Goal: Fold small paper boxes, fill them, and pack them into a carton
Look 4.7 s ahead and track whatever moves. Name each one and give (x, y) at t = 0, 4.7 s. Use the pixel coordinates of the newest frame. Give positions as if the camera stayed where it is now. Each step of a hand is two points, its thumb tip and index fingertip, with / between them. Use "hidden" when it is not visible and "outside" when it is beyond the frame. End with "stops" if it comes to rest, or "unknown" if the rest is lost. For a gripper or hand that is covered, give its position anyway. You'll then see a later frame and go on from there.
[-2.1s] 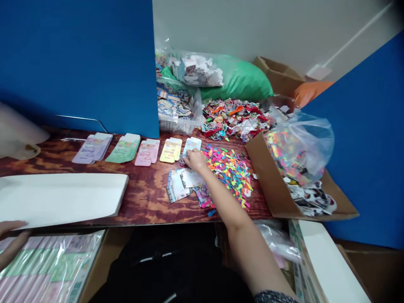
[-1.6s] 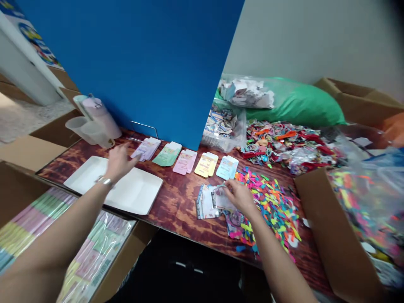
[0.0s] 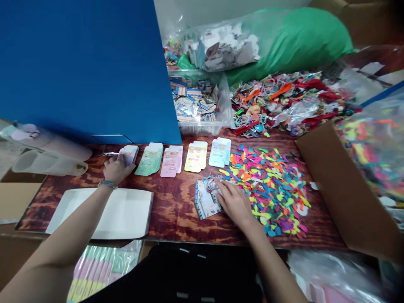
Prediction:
small clear card packets: (213, 190) (232, 199)
left hand: (135, 163)/(122, 156) (202, 211)/(194, 190)
right hand: (219, 192)/(216, 181) outside/(322, 302)

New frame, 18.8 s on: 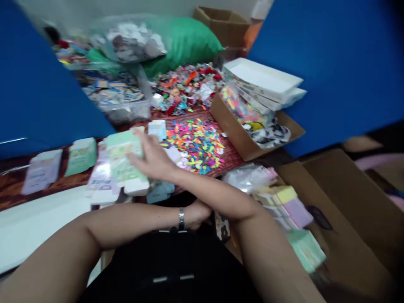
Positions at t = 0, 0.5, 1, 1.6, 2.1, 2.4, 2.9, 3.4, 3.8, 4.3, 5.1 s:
phone in floral case: (222, 226) (228, 220) (232, 210) (222, 205) (221, 205) (220, 206) (220, 208) (220, 211) (224, 212) stops
small stack of flat blue boxes: (262, 220) (262, 220) (262, 220) (262, 220) (262, 220) (259, 219) (273, 218) (330, 243) (322, 234) (315, 233) (312, 227)
left hand: (225, 202)/(224, 200) (240, 220)/(235, 215) (241, 209)/(237, 203) (227, 205)/(224, 198) (227, 205)/(223, 198) (225, 207)/(222, 200) (224, 208)/(222, 200) (224, 210)/(224, 203) (229, 210)/(227, 204) stops
right hand: (124, 154)/(131, 129) (290, 190)/(286, 180) (295, 249)/(295, 246) (295, 251)/(306, 244) (265, 222)/(275, 215) (251, 234)/(242, 211) (262, 219)/(255, 213) (321, 254)/(308, 241) (314, 244)/(302, 232) (310, 252)/(318, 245) (306, 248)/(312, 253)

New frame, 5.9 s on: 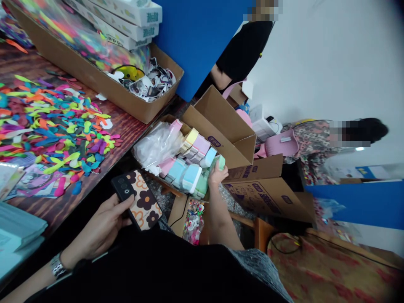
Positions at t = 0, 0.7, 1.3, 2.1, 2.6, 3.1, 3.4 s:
small stack of flat purple boxes: (202, 145) (202, 145) (202, 145) (203, 146) (205, 147) (208, 152) (202, 148)
right hand: (215, 167)/(218, 161) (213, 168)/(217, 161) (203, 157)/(209, 150) (203, 154)/(208, 147) (201, 156)/(204, 146) (208, 151)/(208, 143) (205, 153)/(202, 146)

